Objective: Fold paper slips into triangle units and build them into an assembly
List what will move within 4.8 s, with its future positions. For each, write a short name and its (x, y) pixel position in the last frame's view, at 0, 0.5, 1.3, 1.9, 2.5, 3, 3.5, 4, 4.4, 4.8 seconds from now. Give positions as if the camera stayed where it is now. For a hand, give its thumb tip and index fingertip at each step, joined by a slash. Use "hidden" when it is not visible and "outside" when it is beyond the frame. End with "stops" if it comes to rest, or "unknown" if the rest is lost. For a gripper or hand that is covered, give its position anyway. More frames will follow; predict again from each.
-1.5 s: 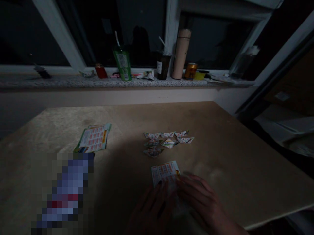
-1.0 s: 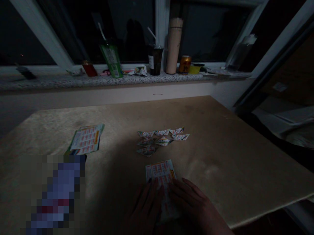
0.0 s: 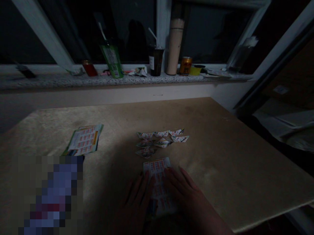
printed paper slip: (160, 185) (158, 184) (156, 172) stops
left hand: (153, 211)/(154, 181) (148, 217)/(159, 178) (143, 200)/(148, 171) (145, 210)/(157, 178) (148, 208)/(159, 177) (150, 214)/(159, 178) (150, 217)/(158, 180) (149, 216)/(158, 179) (150, 216)/(160, 182) (150, 208)/(159, 178)
right hand: (177, 205)/(162, 181) (173, 216)/(160, 179) (161, 170)/(158, 169) (161, 169)/(157, 161) (161, 167)/(156, 161) (161, 166)/(160, 161) stops

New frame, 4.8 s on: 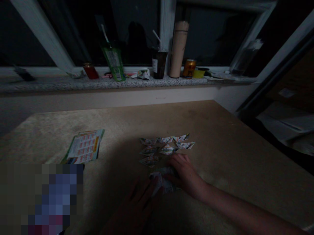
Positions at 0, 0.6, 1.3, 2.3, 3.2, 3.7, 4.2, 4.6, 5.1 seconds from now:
printed paper slip: (163, 181) (163, 180) (164, 179) (164, 180) (164, 181) (164, 181) (164, 181) (164, 179) (169, 185)
left hand: (157, 223)/(165, 189) (155, 233)/(166, 192) (155, 232)/(166, 192) (142, 219)/(159, 196) (140, 215)/(160, 196) (144, 217)/(154, 199) (140, 217)/(153, 199) (156, 214)/(167, 191) (160, 223)/(162, 191)
right hand: (166, 174)/(166, 168) (167, 171)/(166, 168) (185, 232)/(166, 191) (181, 230)/(164, 193) (190, 213)/(173, 189) (191, 214)/(175, 188) (192, 213)/(175, 189) (191, 216)/(173, 190) (181, 226)/(171, 213)

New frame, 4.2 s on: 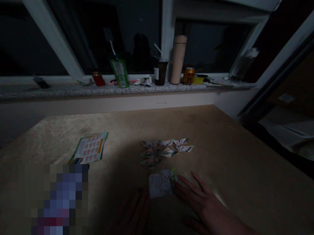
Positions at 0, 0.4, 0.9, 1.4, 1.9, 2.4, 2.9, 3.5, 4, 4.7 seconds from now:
printed paper slip: (163, 183) (163, 181) (168, 187) (164, 193) (163, 193) (160, 187) (162, 186) (162, 185) (161, 185) (163, 181)
left hand: (140, 217)/(152, 199) (155, 215)/(166, 193) (158, 224)/(161, 192) (163, 215)/(161, 193) (156, 216)/(159, 195) (143, 213)/(157, 198) (143, 214)/(157, 190) (147, 225)/(160, 190) (147, 222)/(162, 192) (146, 213)/(163, 191)
right hand: (190, 216)/(173, 190) (189, 219)/(172, 191) (179, 227)/(169, 214) (175, 231)/(161, 204) (171, 213)/(161, 203) (165, 182)/(169, 185) (164, 175)/(167, 179) (164, 173)/(168, 178) (165, 174)/(168, 177) (173, 213)/(159, 193)

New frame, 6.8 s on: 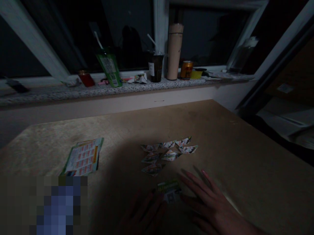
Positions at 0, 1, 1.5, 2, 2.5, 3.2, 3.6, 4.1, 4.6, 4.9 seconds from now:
printed paper slip: (169, 192) (168, 189) (169, 191) (169, 191) (168, 190) (168, 190) (169, 191) (170, 191) (167, 195) (164, 197)
left hand: (151, 220)/(166, 205) (145, 222)/(164, 205) (147, 224)/(164, 198) (146, 221)/(166, 200) (149, 223)/(168, 203) outside/(172, 198) outside/(172, 199) outside/(172, 199) (149, 221)/(159, 187) (148, 218)/(155, 187)
right hand: (195, 213)/(179, 197) (184, 224)/(168, 204) (182, 227)/(166, 206) (184, 220)/(169, 208) (185, 216)/(170, 203) outside/(171, 196) outside/(177, 194) (192, 227)/(175, 196) (170, 205)/(161, 182) (171, 207)/(159, 185)

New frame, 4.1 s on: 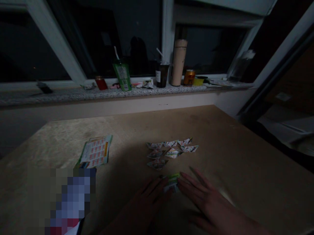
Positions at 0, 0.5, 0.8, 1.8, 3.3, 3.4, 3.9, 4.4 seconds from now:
printed paper slip: (172, 183) (169, 187) (166, 188) (165, 186) (166, 188) (167, 191) (169, 192) (168, 188)
left hand: outside/(174, 190) (152, 210)/(162, 179) (152, 206)/(159, 178) (152, 218)/(175, 203) (147, 203)/(163, 185) (147, 203)/(164, 187) (152, 203)/(165, 197) (154, 218)/(172, 203)
right hand: (191, 214)/(176, 187) (172, 195)/(164, 175) (173, 197)/(163, 177) (173, 188)/(168, 187) (177, 197)/(171, 203) (180, 195)/(172, 204) (179, 186)/(169, 193) (179, 191)/(165, 186)

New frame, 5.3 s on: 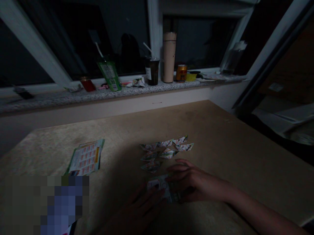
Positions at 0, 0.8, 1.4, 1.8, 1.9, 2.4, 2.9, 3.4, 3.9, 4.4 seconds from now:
printed paper slip: (163, 189) (159, 187) stops
left hand: (150, 221)/(168, 205) (148, 224)/(167, 202) (154, 232)/(166, 201) outside/(166, 197) outside/(166, 198) outside/(166, 199) (154, 234)/(167, 201) outside/(168, 200) (155, 234)/(168, 201) (152, 233)/(168, 202)
right hand: (181, 205)/(175, 200) (168, 195)/(167, 184) (160, 184)/(166, 177) (160, 185)/(166, 181) (159, 186)/(166, 180) (166, 181)/(170, 183) (165, 182)/(168, 182) (165, 182)/(167, 181) (165, 181)/(167, 182) (165, 180)/(167, 182)

